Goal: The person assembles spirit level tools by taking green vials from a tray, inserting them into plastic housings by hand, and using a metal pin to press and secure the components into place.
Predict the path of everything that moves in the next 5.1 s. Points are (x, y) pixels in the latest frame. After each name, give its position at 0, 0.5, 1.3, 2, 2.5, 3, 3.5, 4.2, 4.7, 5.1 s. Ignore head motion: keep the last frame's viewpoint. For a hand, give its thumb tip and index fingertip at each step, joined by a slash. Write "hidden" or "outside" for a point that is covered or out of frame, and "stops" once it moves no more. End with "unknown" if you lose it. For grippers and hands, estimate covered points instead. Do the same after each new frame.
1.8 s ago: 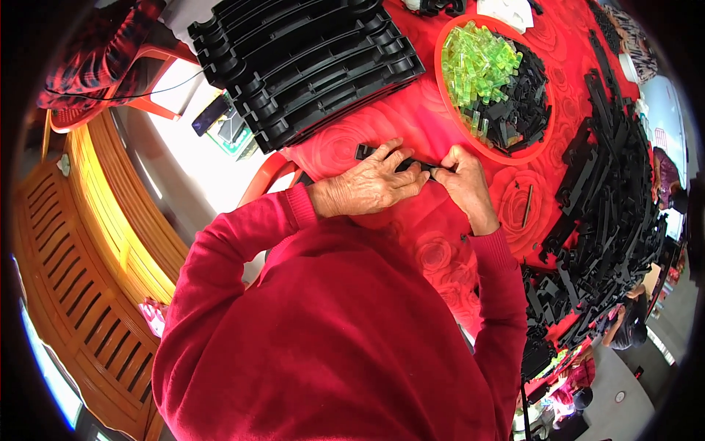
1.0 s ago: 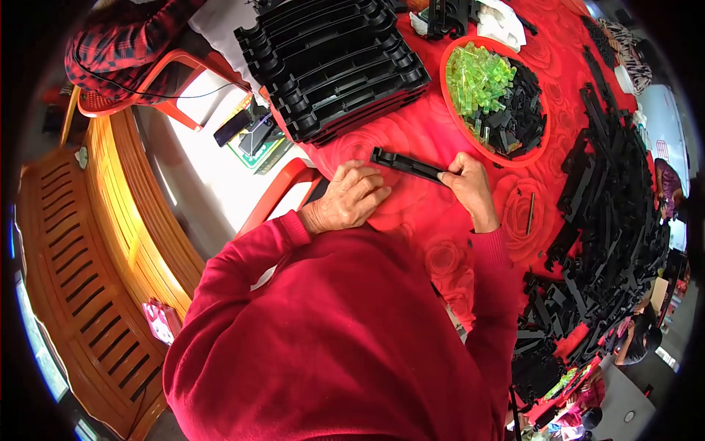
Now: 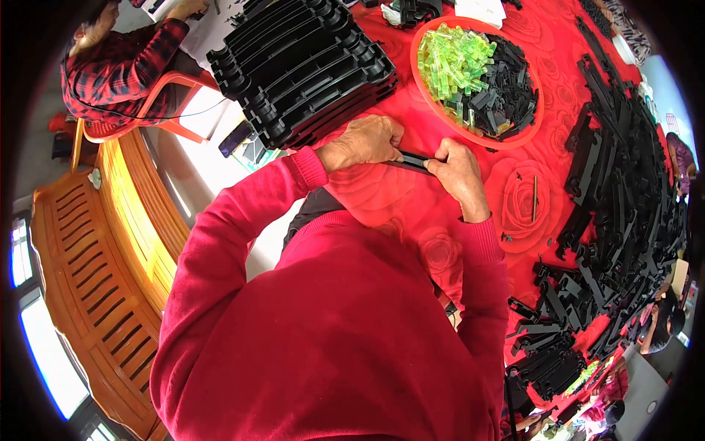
black plastic level housing: (407, 161) (404, 163) (402, 163) (405, 162) (411, 161) (406, 159) (411, 158) (421, 159) (409, 161) (411, 160)
thin metal pin: (534, 198) (534, 198) (534, 198) (534, 198) (534, 198) (534, 198) (534, 198) (537, 194) (523, 203) (472, 176)
left hand: (398, 158)/(388, 147) (389, 160)/(383, 150) (384, 160)/(381, 153) (387, 158)/(388, 152) (413, 163)/(400, 153) (418, 166)/(403, 153) (419, 162)/(403, 149) (414, 159)/(408, 150) (400, 211)/(409, 192) (408, 210)/(420, 185)
right hand: (428, 162)/(441, 161) (423, 167)/(435, 161) (425, 164)/(439, 161) (426, 164)/(436, 159) (433, 165)/(437, 160) (439, 167)/(440, 161) (446, 165)/(445, 159) (532, 198)/(540, 195) (524, 203)/(525, 192) (473, 176)/(477, 164)

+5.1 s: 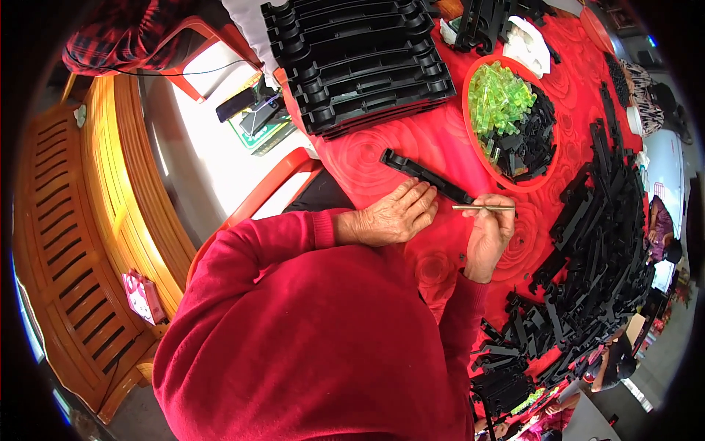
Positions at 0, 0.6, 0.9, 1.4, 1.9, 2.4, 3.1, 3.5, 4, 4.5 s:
thin metal pin: (484, 207) (498, 199) (498, 205) (490, 201) (466, 187) (460, 185) (474, 191) (469, 189) stops
left hand: (414, 224)/(432, 203) (427, 179)/(430, 168) (427, 183)/(432, 173) (426, 182)/(427, 175) (429, 179)/(433, 173) (430, 181)/(433, 175) stops
right hand: (484, 208)/(491, 198) (493, 194)/(488, 191) (500, 198)/(494, 186) (496, 195)/(488, 185) (490, 180)/(483, 169) (478, 169)/(469, 159) (495, 179)/(491, 167) stops

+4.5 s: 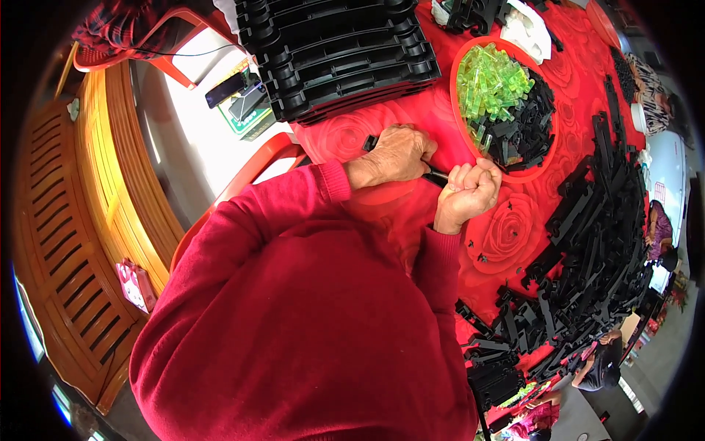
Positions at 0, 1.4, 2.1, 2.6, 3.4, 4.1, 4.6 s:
black plastic level housing: (420, 168) (409, 181) (384, 173) (395, 172) stops
thin metal pin: (455, 180) (483, 222) (470, 215) (428, 170) stops
left hand: (423, 170)/(417, 159) (420, 230)/(418, 211) (342, 195)/(369, 189) (370, 202)/(390, 177) (371, 194)/(385, 180) stops
right hand: (486, 170)/(482, 160) (509, 210)/(507, 200) (499, 205)/(499, 191) (453, 148)/(446, 137) (452, 149)/(447, 139) (444, 147)/(436, 139) (451, 154)/(446, 144)

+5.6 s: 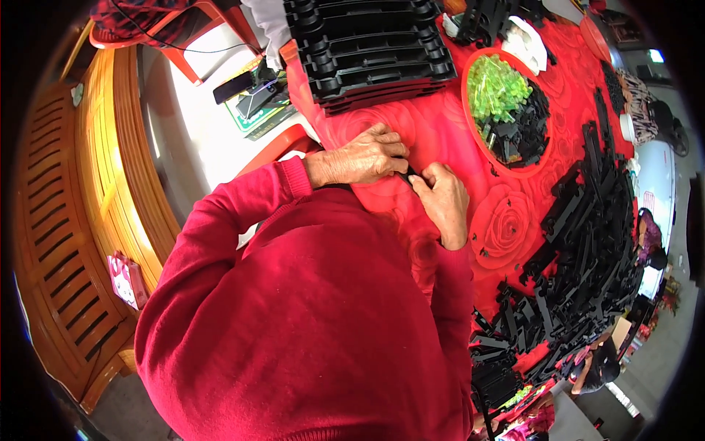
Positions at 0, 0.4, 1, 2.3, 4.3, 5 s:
black plastic level housing: (408, 173) (398, 169) (389, 166) (388, 165) (401, 158) (406, 157)
left hand: (389, 176)/(400, 169) (380, 172)/(389, 151) (377, 173)/(387, 152) (378, 170)/(390, 149) (374, 170)/(393, 154) (380, 168)/(401, 154)
right hand: (412, 178)/(428, 178) (408, 181)/(430, 185) (399, 173)/(425, 182) (396, 171)/(419, 177) (460, 143)/(462, 127) (461, 141)/(463, 125)

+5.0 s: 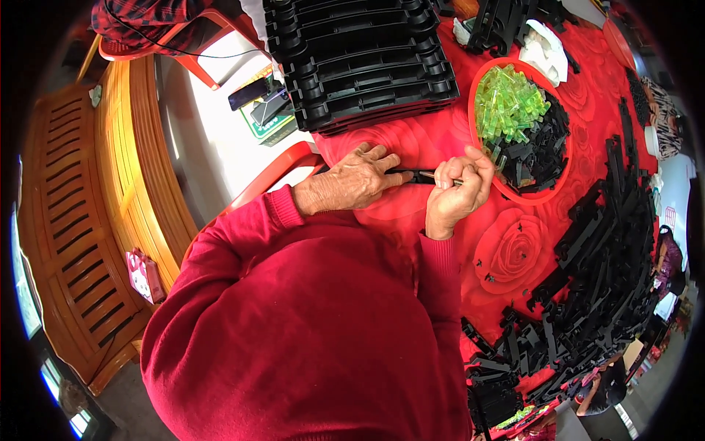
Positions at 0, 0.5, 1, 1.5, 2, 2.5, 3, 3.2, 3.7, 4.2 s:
black plastic level housing: (414, 176) (415, 177) (413, 176) (403, 171) (409, 184) (355, 59) stops
thin metal pin: (446, 179) (444, 175) (442, 172) (460, 194) (477, 216) (485, 229) hidden hidden hidden (547, 234)
left hand: (384, 188)/(408, 175) (385, 190)/(408, 174) (383, 191)/(401, 173) (375, 190)/(372, 161) (372, 203)/(372, 179) (319, 85)/(312, 55) (292, 59)/(281, 35) (317, 113)/(325, 106) (387, 200)/(391, 196) (387, 200)/(389, 195)
right hand: (469, 165)/(472, 148) (468, 157)/(468, 144) (463, 153)/(461, 143) (515, 204)/(516, 188) (505, 202)/(506, 192) (517, 217)/(516, 207) (549, 253)/(551, 249) (544, 253)/(547, 256) (572, 198)/(582, 209) (573, 207)/(571, 213)

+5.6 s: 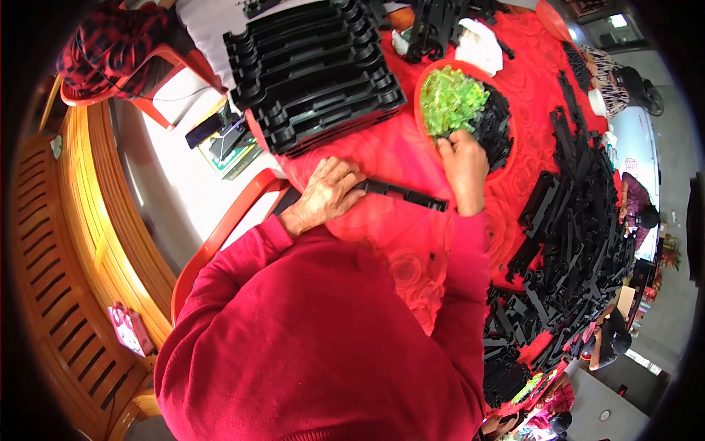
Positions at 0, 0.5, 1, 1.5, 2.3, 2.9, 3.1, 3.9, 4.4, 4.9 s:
thin metal pin: hidden hidden hidden hidden (446, 231) (424, 209) (417, 202) (412, 198) stops
black plastic level housing: (394, 192) (395, 192) (395, 190) (396, 192) (399, 193) (397, 191) (397, 191) (386, 189) (380, 186) (380, 188)
green vial: hidden (459, 172) (398, 191) (399, 194) hidden hidden hidden hidden hidden hidden
left hand: (360, 195)/(362, 177) (358, 196)/(361, 178) (364, 205)/(372, 191) (379, 208)/(392, 191) (383, 204)/(390, 192) (382, 204)/(386, 193) (383, 202)/(386, 193) (370, 202)/(375, 175) stops
right hand: (444, 141)/(453, 143) (466, 162)/(470, 165) (411, 189)/(413, 195) (406, 194)/(409, 197) (458, 207)/(457, 195) (435, 191)/(435, 174) (431, 189)/(427, 173) (425, 183)/(421, 171) (416, 183)/(407, 172) (420, 178)/(408, 174)

